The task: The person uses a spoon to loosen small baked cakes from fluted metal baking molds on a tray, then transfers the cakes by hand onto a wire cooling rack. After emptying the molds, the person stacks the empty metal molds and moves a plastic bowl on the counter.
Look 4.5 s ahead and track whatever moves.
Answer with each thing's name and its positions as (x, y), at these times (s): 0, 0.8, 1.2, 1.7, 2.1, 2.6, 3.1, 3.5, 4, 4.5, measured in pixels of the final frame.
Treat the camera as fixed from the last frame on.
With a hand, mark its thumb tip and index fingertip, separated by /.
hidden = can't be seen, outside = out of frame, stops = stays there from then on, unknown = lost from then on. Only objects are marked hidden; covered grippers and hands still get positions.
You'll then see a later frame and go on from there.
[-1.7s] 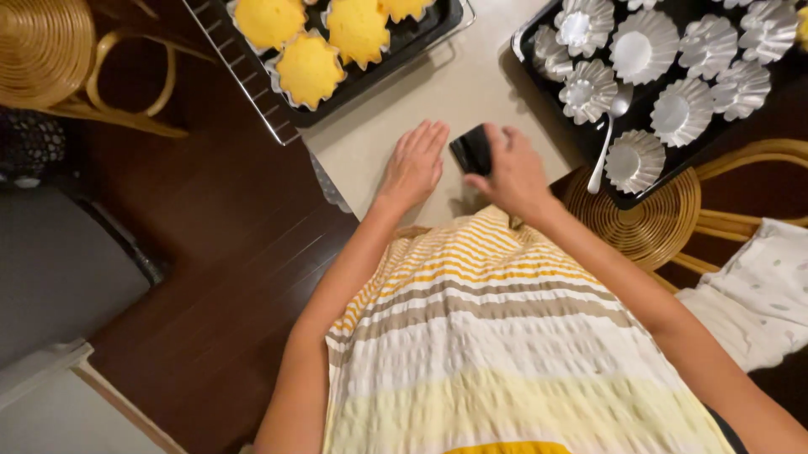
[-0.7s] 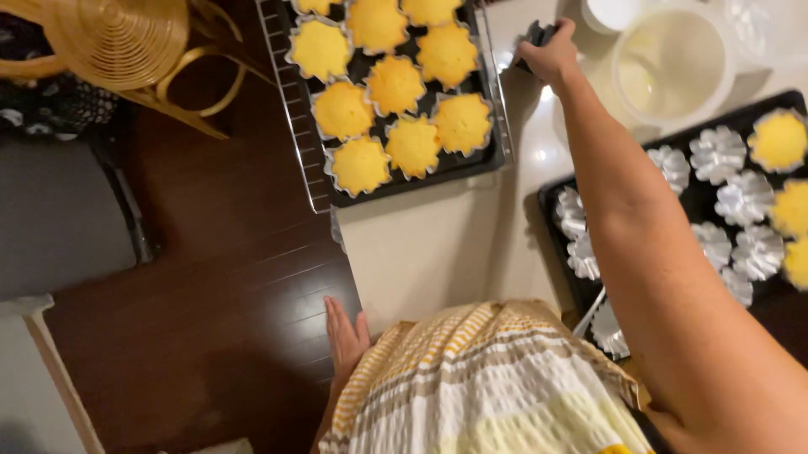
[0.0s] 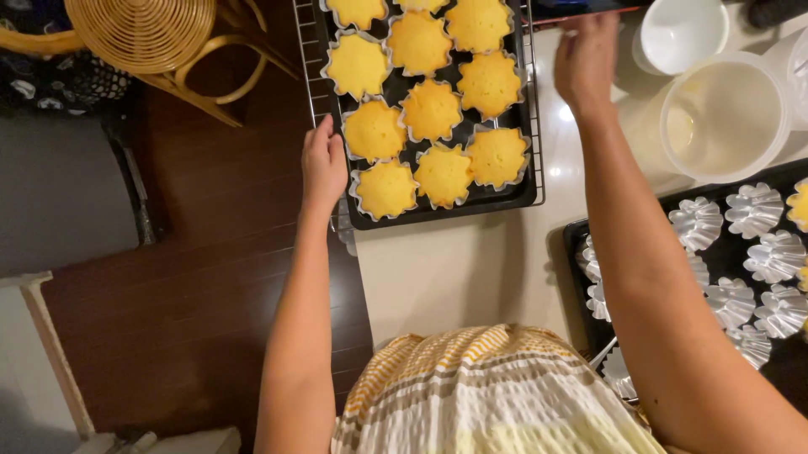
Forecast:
black baking tray of cakes: (427, 95) (428, 136) (461, 184) (428, 239) (448, 229) (467, 219) (452, 186) stops
left hand: (333, 137)/(326, 116) (320, 143)/(324, 117) (366, 143)/(377, 122) (353, 184)/(369, 170) (397, 162)/(415, 154) (349, 207)/(343, 184) (338, 256)/(351, 240) (357, 265)/(346, 246) (616, 324)/(631, 311) (728, 328)/(747, 324)
right hand: (562, 39)/(564, 26) (533, 92)/(525, 84) (566, 226)/(560, 212) (499, 307)/(493, 304) (483, 310)/(477, 311) (480, 302)/(478, 307) (501, 348)/(508, 332) (535, 422)/(540, 413) (700, 423)/(714, 410) (732, 358)/(750, 345)

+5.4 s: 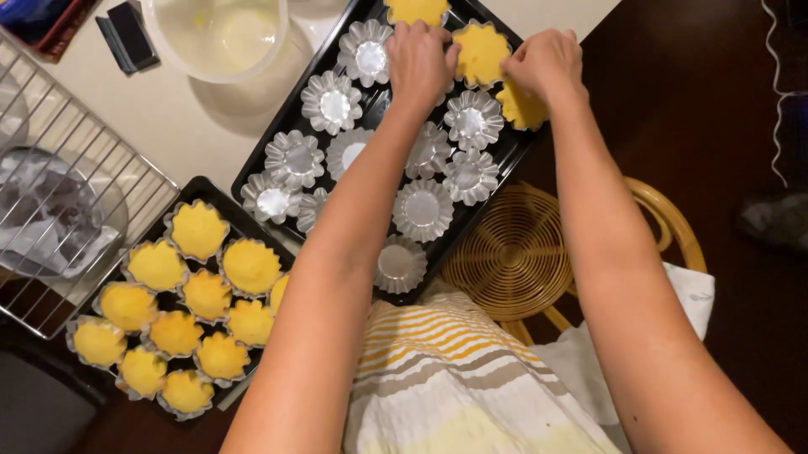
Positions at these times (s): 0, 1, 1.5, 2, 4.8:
yellow cake in paper liner: (480, 53) (506, 42) (369, 72) outside hidden
left hand: (457, 47)/(446, 37) (475, 32)/(471, 34) (355, 69)/(350, 71) (31, 210)/(30, 214) unknown
right hand: (508, 59)/(519, 61) (533, 59)/(536, 63) (422, 67)/(428, 67) (76, 173)/(87, 172) (300, 354)/(306, 349)

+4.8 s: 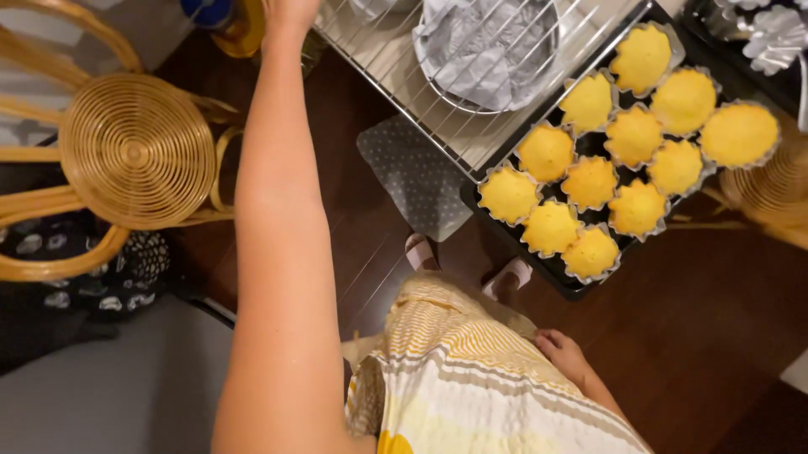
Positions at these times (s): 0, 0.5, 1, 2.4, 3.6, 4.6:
right hand: (536, 339)/(534, 334) (554, 336)/(553, 330) (697, 296)/(687, 290) outside outside outside

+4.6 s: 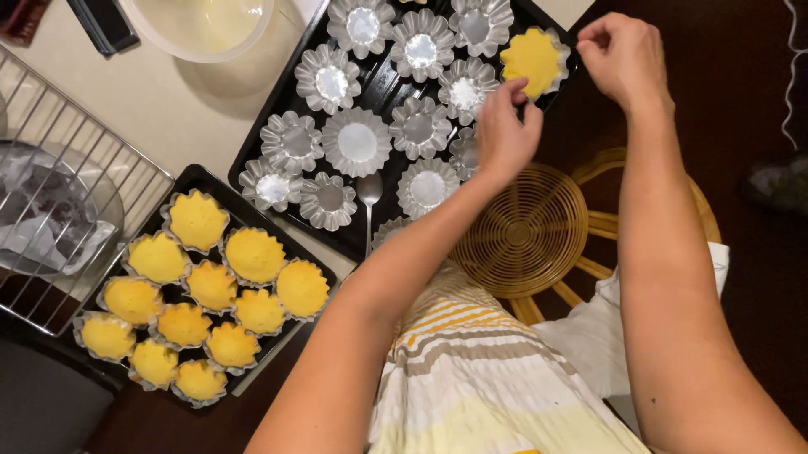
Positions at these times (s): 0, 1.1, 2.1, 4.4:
yellow cake in paper liner: (533, 62) (531, 64) (409, 131) hidden
left hand: (530, 107)/(517, 84) (506, 92)/(497, 79) (333, 109)/(401, 88) outside
right hand: (581, 44)/(583, 40) (562, 64)/(564, 67) (461, 101)/(436, 90) (356, 68)/(355, 63)

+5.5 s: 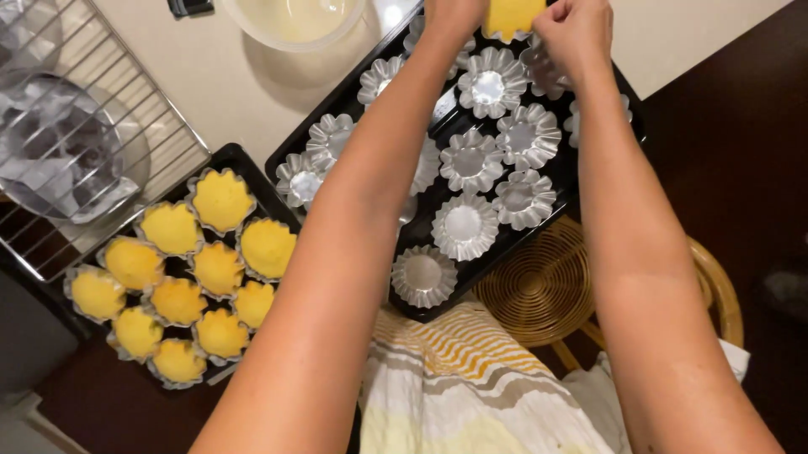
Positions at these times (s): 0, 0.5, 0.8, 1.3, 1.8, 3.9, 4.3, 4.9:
yellow cake in paper liner: (513, 15) (433, 67) (374, 106) (272, 173) (210, 204) outside outside outside
right hand: (541, 15)/(548, 25) (561, 59)/(560, 64) unknown

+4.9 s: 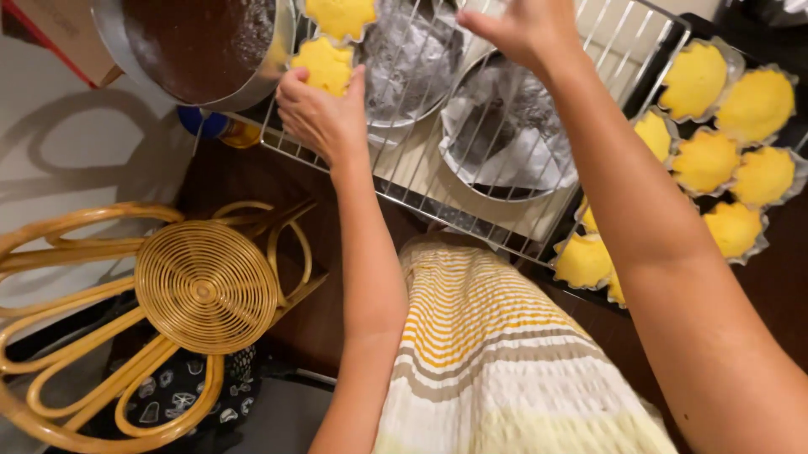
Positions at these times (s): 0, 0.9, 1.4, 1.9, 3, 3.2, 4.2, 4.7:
yellow cake in paper liner: (323, 66) (320, 97) stops
small yellow cake in paper liner: (616, 289) (616, 289) (616, 289) (616, 289) (734, 287) (685, 273) (443, 265) (312, 176)
small yellow cake in paper liner: (629, 235) (629, 235) (629, 235) (629, 235) (648, 238) (675, 250) (590, 145) (411, 58)
left hand: (359, 70)/(297, 71) (416, 173)/(378, 168) (399, 171)/(355, 161) (402, 173)/(359, 165) (643, 289)/(687, 232) (609, 276)/(668, 229) (457, 247)/(439, 188) (342, 170)/(281, 131)
right hand: (463, 21)/outside (744, 250)/(744, 237) (731, 235)/(726, 221) (730, 240)/(725, 226) (666, 279)/(714, 226) (696, 291)/(741, 234) (573, 194)/(627, 119) (398, 80)/(420, 63)

